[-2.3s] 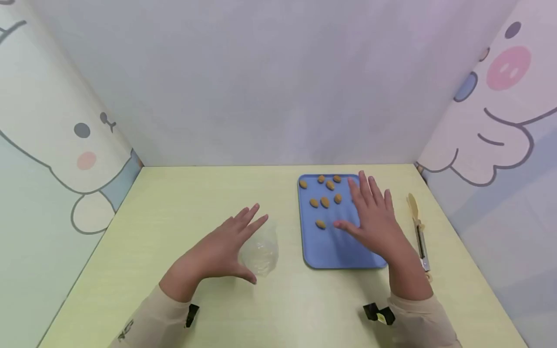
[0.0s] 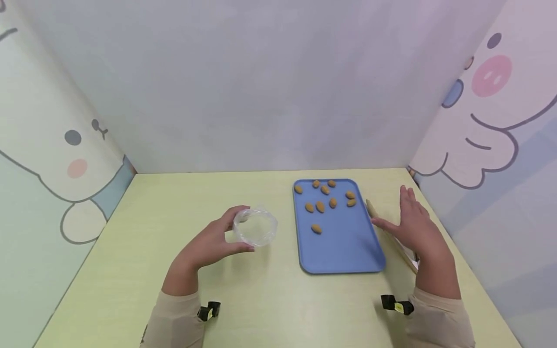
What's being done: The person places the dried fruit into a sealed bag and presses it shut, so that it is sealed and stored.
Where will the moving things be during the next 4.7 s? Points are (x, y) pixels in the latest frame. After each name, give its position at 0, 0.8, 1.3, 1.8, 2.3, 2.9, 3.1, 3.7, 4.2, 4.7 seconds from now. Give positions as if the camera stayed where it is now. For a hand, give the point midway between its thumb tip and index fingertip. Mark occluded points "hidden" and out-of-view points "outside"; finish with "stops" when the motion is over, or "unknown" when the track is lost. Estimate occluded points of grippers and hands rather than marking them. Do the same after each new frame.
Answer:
metal tongs with cream tips: (396, 242) (402, 237) (400, 235) (400, 226) (401, 223) (400, 213) (389, 215) (361, 231) (354, 237) (353, 237)
right hand: (393, 204) (411, 232) (409, 241) (415, 230) (413, 227) (407, 226) (398, 226) (374, 241) (367, 246) (366, 249)

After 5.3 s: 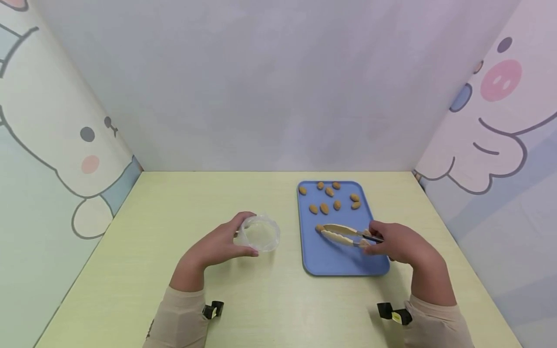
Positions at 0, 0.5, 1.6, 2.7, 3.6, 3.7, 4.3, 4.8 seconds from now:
metal tongs with cream tips: (358, 238) (357, 233) (356, 232) (331, 243) (325, 244) (325, 244) (330, 236) (337, 226)
almond: (319, 228) (319, 221) (313, 217) (286, 232) (275, 243) (269, 233) (257, 237) (256, 239)
right hand: (372, 251) (374, 247) (373, 246) (353, 258) (340, 260) (340, 260) (345, 253) (353, 246)

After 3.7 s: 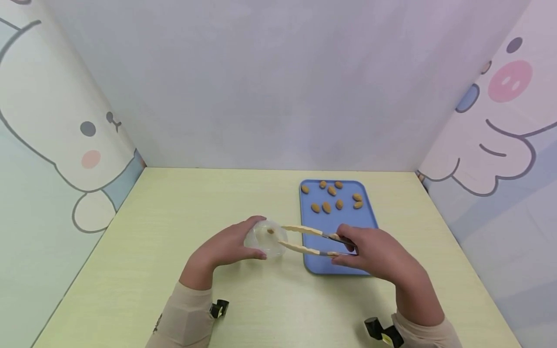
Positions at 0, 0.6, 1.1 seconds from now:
metal tongs with cream tips: (326, 244) (331, 235) (339, 226)
almond: (271, 231) (259, 234) (258, 237)
right hand: (341, 259) (346, 252) (354, 245)

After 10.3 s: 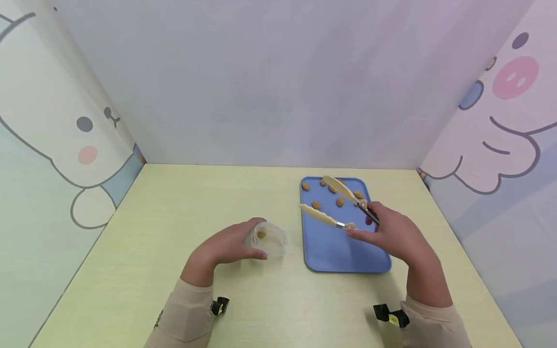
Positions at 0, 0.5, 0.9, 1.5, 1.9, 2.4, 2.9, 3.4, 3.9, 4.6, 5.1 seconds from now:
metal tongs with cream tips: (347, 213) (357, 207) (362, 208) (365, 216) (365, 218) (365, 218) (365, 217) (365, 217) (361, 212) (352, 212) (342, 221)
almond: (340, 202) (340, 202) (340, 202) (340, 202) (340, 202) (341, 201) (341, 201) (341, 200) (331, 190) (315, 191) (300, 202)
right hand: (361, 230) (371, 222) (376, 225) (375, 232) (375, 234) (374, 233) (374, 234) (376, 232) (375, 227) (367, 231) (357, 239)

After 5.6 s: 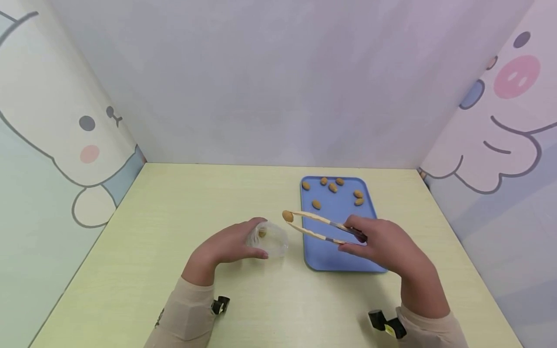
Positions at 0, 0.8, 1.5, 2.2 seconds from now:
metal tongs with cream tips: (332, 231) (323, 243) (325, 231) (344, 216)
almond: (287, 216) (278, 231) (265, 237) (264, 238)
right hand: (349, 248) (339, 258) (342, 248) (354, 229)

